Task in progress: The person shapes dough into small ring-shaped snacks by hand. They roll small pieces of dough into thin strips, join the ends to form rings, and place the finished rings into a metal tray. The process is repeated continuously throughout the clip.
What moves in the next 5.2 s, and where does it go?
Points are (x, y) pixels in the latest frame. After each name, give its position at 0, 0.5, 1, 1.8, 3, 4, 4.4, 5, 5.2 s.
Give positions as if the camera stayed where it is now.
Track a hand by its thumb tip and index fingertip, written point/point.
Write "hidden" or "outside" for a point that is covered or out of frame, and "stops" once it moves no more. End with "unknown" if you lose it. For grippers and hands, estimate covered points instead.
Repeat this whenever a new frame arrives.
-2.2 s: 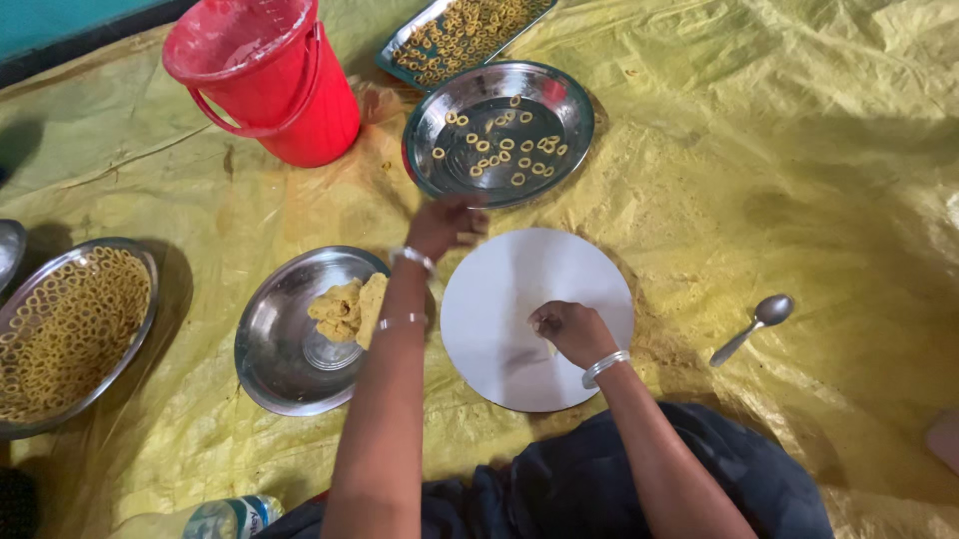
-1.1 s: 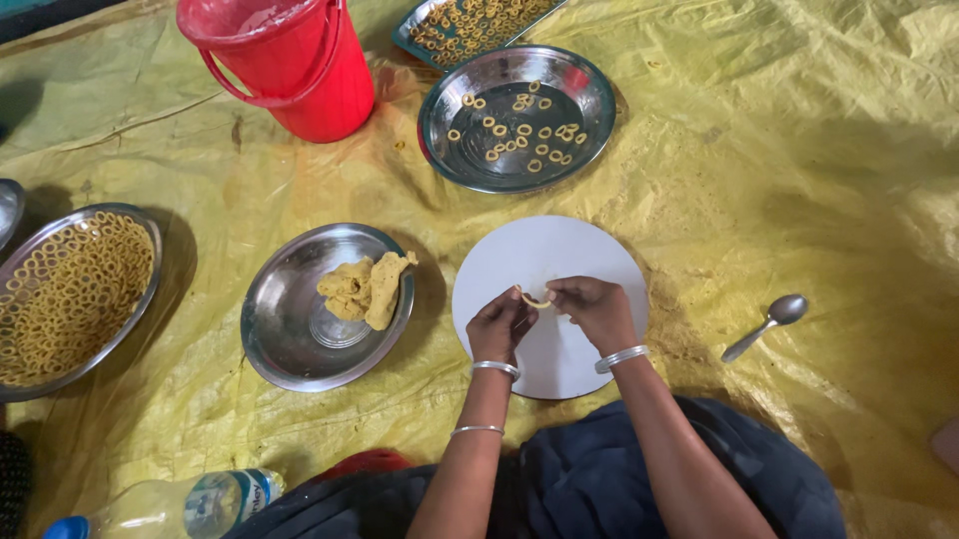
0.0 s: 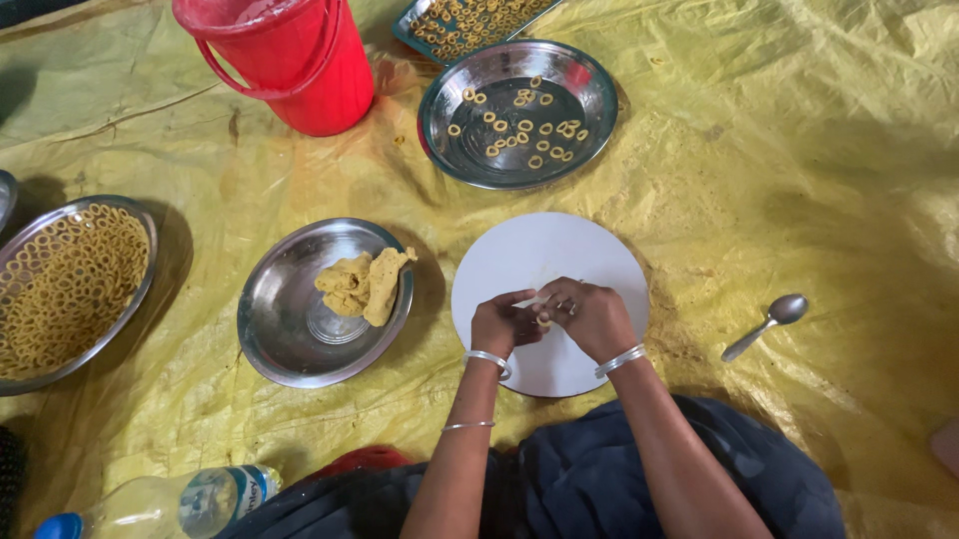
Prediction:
small dough strip ring: (544, 319) (542, 317) (540, 315) (538, 320) (539, 324) (522, 312) (519, 312) (517, 341) (501, 198)
left hand: (538, 306)/(534, 294) (535, 308)/(523, 279) (536, 316)/(529, 281) (526, 313)/(524, 282) (530, 315)/(527, 292) (518, 307)/(524, 300) (512, 295)/(518, 293) (516, 327)/(526, 324) (512, 199)/(507, 183)
right hand: (543, 310)/(546, 293) (555, 307)/(540, 296) (539, 319)/(534, 287) (535, 318)/(526, 283) (541, 317)/(538, 313) (585, 281)/(577, 246) (576, 282)/(575, 250) (577, 282)/(571, 262) (577, 282)/(574, 264)

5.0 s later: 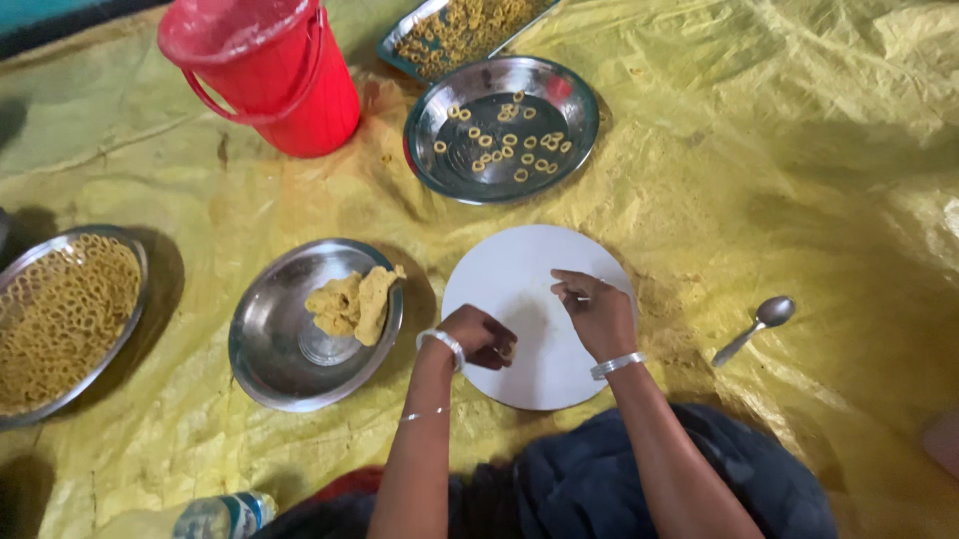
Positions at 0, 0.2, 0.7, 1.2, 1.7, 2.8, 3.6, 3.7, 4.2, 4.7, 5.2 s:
small dough strip ring: (506, 353) (485, 212) hidden hidden hidden hidden hidden hidden hidden hidden hidden
long yellow dough strip: hidden hidden hidden hidden hidden hidden hidden hidden hidden (394, 304) (577, 293)
left hand: (505, 339)/(515, 335) (496, 212)/(490, 196) (446, 432)/(443, 425) outside outside (419, 352)/(402, 343) (378, 317)/(370, 297) (381, 319)/(370, 300) (389, 324)/(361, 287) (370, 317)/(366, 297) (415, 302)/(411, 292)
right hand: (562, 292)/(556, 273) (562, 292)/(558, 275) (528, 319)/(520, 307) (436, 494)/(432, 474) (496, 476)/(490, 461) (610, 471)/(631, 463) (401, 278)/(396, 262) (394, 282)/(376, 268) (378, 294)/(384, 290) (387, 312)/(406, 301) (566, 292)/(580, 281)

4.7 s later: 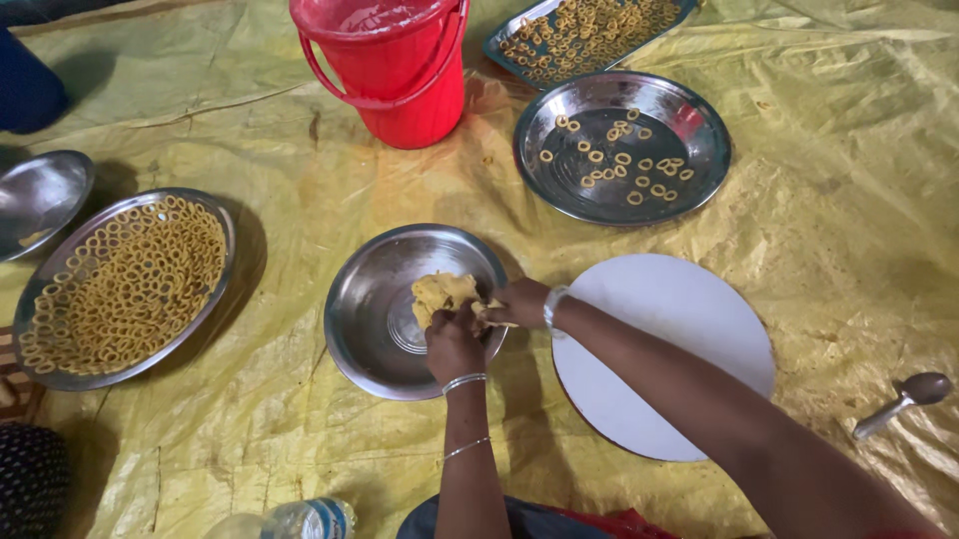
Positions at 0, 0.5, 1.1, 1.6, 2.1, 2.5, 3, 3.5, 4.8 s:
long yellow dough strip: (489, 310) (706, 329) hidden hidden hidden hidden (662, 396) (668, 303) (674, 388)
left hand: (471, 322)/(471, 300) (523, 313)/(518, 301) (562, 348)/(542, 340) (560, 345)/(549, 343) (558, 347)/(547, 330) (555, 346)/(545, 333) (550, 342)/(541, 327) stops
right hand: (484, 318)/(498, 308) (697, 327)/(707, 316) (594, 273)/(625, 227) (645, 392)/(651, 342) (605, 344)/(639, 282) (608, 347)/(644, 289) (592, 461)/(614, 377) (581, 288)/(590, 232) (584, 432)/(600, 358)

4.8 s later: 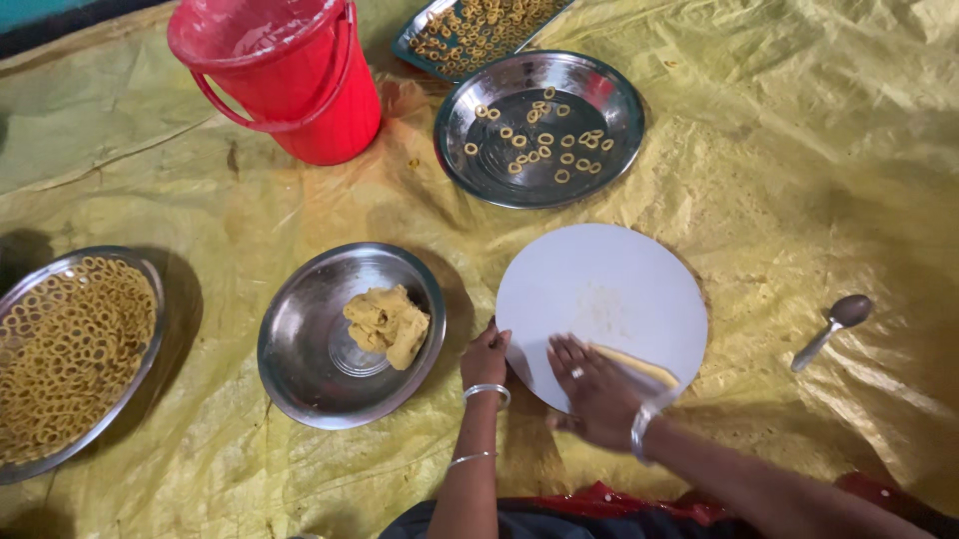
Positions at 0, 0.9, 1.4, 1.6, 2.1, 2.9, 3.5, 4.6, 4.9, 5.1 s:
long yellow dough strip: (622, 361) hidden hidden hidden (553, 305) (612, 285) (580, 286) (535, 322) (507, 311) (506, 301)
left hand: (507, 332)/(495, 319) (511, 332)/(498, 321) (511, 330)/(500, 318) (512, 332)/(499, 317) (513, 334)/(500, 317) (513, 334)/(503, 330) (564, 338)/(548, 296) (528, 325)/(525, 323) (506, 312)/(507, 310) (499, 304)/(501, 297)
right hand: (544, 421)/(549, 345) (565, 361)/(553, 291) (541, 393)/(527, 317) (549, 351)/(543, 286) (556, 309)/(559, 304) (681, 290)/(678, 281) (596, 296)/(599, 287) (556, 322)/(553, 317) (552, 319)/(551, 318) (554, 317)/(549, 303)

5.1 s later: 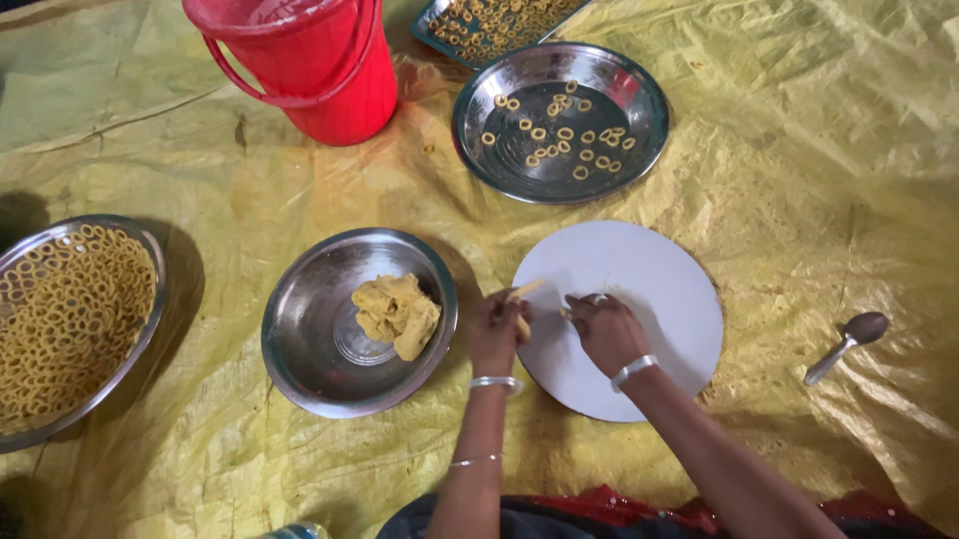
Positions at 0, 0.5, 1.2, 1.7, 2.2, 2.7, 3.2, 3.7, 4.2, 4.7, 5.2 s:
long yellow dough strip: (520, 296) (596, 318) (624, 313) (641, 311) (622, 319) (622, 319) (622, 319) (622, 319) (612, 338) (602, 357) (595, 360)
short bent dough strip: hidden (645, 236) (648, 252) (648, 252) (642, 252) (644, 258) (609, 248) stops
left hand: (514, 300)/(515, 292) (553, 317)/(558, 300) (536, 362)/(509, 327) (536, 369)/(514, 333) (539, 368)/(517, 330) (536, 365)/(516, 329) stops
right hand: (570, 316)/(565, 302) (634, 251)/(634, 236) (557, 384)/(557, 314) (635, 289)/(627, 276) (654, 263)/(648, 230) (666, 270)/(644, 247) (618, 259)/(606, 235) (611, 274)/(613, 236) (577, 392)/(595, 317) (547, 427)/(560, 347) (534, 422)/(558, 350)

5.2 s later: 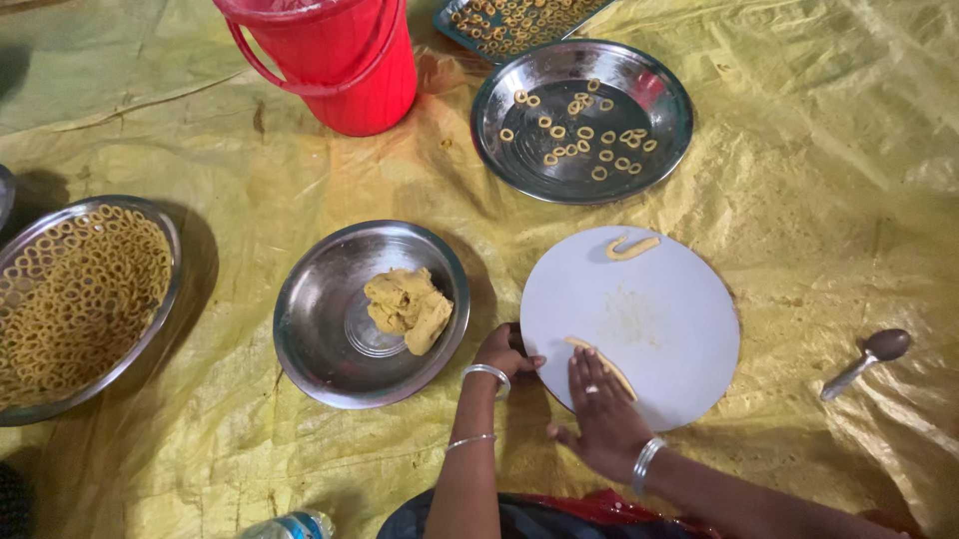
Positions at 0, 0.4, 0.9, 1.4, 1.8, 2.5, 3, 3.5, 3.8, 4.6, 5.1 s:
long yellow dough strip: (607, 364) (621, 306) (634, 299) (565, 387) (608, 362) (622, 344) (616, 334) (615, 318) (613, 348) (615, 328) (609, 314)
right hand: (543, 423)/(570, 352) (600, 341)/(639, 286) (616, 313)/(661, 263) (590, 419)/(593, 380) (643, 368)/(641, 365) (555, 419)/(582, 345) (543, 388)/(572, 325) (537, 347)/(552, 296) (574, 404)/(602, 334) (601, 357)/(635, 302) (598, 332)/(632, 280)

